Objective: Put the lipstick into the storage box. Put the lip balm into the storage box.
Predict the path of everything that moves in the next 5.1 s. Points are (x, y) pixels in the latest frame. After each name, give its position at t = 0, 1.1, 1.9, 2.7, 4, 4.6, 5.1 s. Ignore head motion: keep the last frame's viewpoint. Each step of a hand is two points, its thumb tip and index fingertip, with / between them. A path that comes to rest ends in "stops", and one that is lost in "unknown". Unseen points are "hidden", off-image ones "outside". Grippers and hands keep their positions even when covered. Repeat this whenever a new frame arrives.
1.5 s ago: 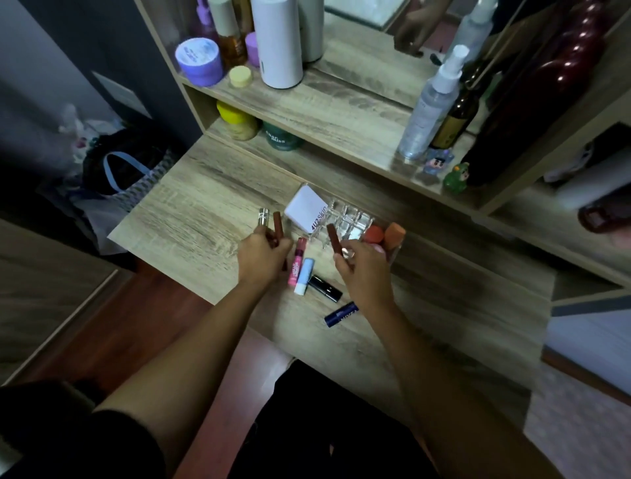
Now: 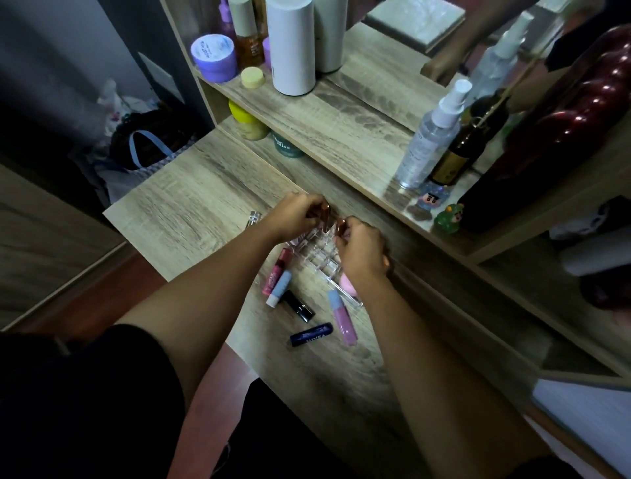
gold tube with silver cap: (253, 219) (249, 226) (301, 204) (313, 219) (318, 222) stops
pink lip gloss with blue cap: (342, 317) (332, 299) (358, 236) (355, 236) stops
light blue lip balm: (279, 288) (279, 288) (279, 288) (279, 288) (281, 292) (293, 248) (320, 245)
dark blue Nivea lip balm: (311, 334) (311, 334) (311, 334) (311, 334) (311, 333) (350, 264) (348, 254)
left hand: (315, 223)/(321, 213) (247, 254)/(238, 242) (312, 230)/(310, 224) (315, 237)/(314, 225) (287, 309)/(274, 285) (300, 263)/(295, 251) (319, 254)/(321, 236)
right hand: (340, 240)/(342, 232) (348, 308)/(344, 299) (352, 241)/(362, 231) (350, 242)/(357, 235) (300, 340)/(321, 326) (346, 272)/(358, 257) (342, 262)/(351, 245)

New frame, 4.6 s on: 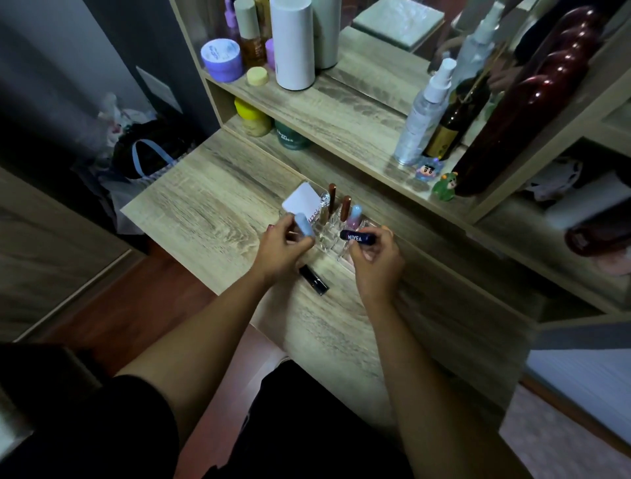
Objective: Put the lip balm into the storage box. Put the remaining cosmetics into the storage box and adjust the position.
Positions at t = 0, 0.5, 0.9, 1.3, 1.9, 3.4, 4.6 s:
light blue lip balm: (305, 226) (328, 224) (334, 220) stops
dark blue Nivea lip balm: (358, 237) (355, 229) (351, 228) (349, 228) stops
pink lip tint with dark red cap: (288, 252) (288, 252) (288, 252) (288, 252) (288, 252) (310, 210) (312, 214)
black lipstick: (314, 279) (314, 279) (314, 279) (314, 279) (314, 279) (330, 238) (326, 230)
left hand: (312, 239)/(307, 228) (328, 231)/(328, 215) (331, 227)/(333, 207) (333, 224)/(334, 203) (316, 238)/(315, 230) (310, 229)/(310, 217) (306, 230)/(311, 220)
right hand: (354, 245)/(364, 230) (350, 237)/(357, 221) (349, 237)/(357, 220) (348, 238)/(352, 222) (338, 245)/(348, 235) (320, 241)/(333, 229) (321, 239)/(332, 228)

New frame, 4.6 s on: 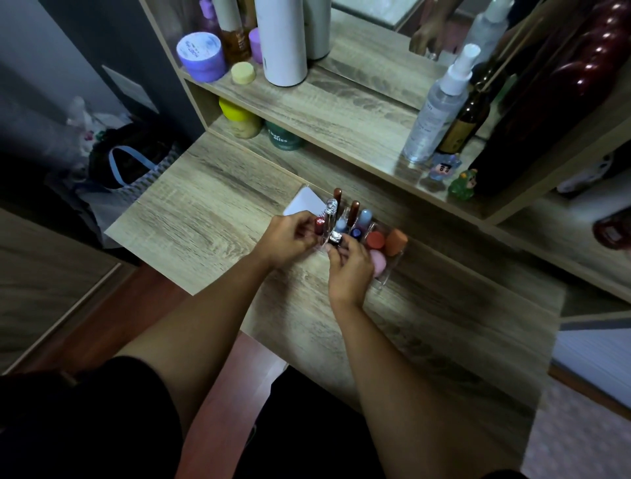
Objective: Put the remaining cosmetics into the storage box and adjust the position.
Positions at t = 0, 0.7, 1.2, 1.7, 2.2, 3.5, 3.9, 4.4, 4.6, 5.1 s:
slim brown lipstick: (353, 212) (353, 212) (353, 212) (353, 212) (353, 212) (360, 219) (393, 240) (443, 258) (456, 265) (475, 267)
slim brown lipstick: (337, 200) (337, 200) (337, 200) (337, 200) (337, 200) (344, 208) (376, 226) (428, 245) (440, 249) (458, 251)
gold tube with silver cap: (330, 211) (330, 211) (330, 211) (330, 211) (330, 211) (339, 220) (375, 240) (428, 259) (443, 264) (460, 268)
pink lip gloss with blue cap: (364, 219) (364, 219) (364, 219) (364, 219) (364, 219) (372, 227) (408, 249) (460, 270) (474, 275) (494, 278)
light blue lip balm: (340, 225) (340, 225) (340, 225) (340, 225) (340, 225) (348, 234) (381, 255) (431, 274) (444, 281) (462, 285)
dark blue Nivea lip balm: (356, 233) (356, 233) (356, 233) (356, 233) (356, 233) (362, 245) (396, 265) (445, 287) (460, 293) (478, 295)
pink lip tint with dark red cap: (320, 224) (320, 226) (320, 225) (323, 224) (323, 231) (329, 237) (362, 258) (411, 278) (425, 283) (443, 287)
black lipstick: (335, 239) (334, 241) (334, 240) (334, 239) (334, 243) (342, 249) (374, 270) (422, 291) (436, 296) (454, 300)
clear cosmetics storage box: (347, 237) (347, 237) (347, 237) (347, 237) (347, 237) (352, 246) (386, 267) (437, 288) (451, 293) (468, 297)
left hand: (313, 239)/(317, 228) (314, 242)/(317, 230) (312, 238)/(317, 228) (316, 239)/(320, 228) (295, 218)/(298, 210) (300, 244)/(303, 228) (329, 262)/(332, 244) (374, 277)/(375, 260) (386, 284)/(388, 268) (397, 289)/(406, 274)
right hand: (330, 248)/(340, 235) (329, 248)/(340, 239) (332, 251)/(340, 240) (333, 253)/(340, 241) (337, 262)/(357, 253) (375, 285)/(405, 260) (410, 307)/(442, 279) (461, 331)/(487, 307) (475, 335)/(508, 305) (494, 339)/(525, 310)

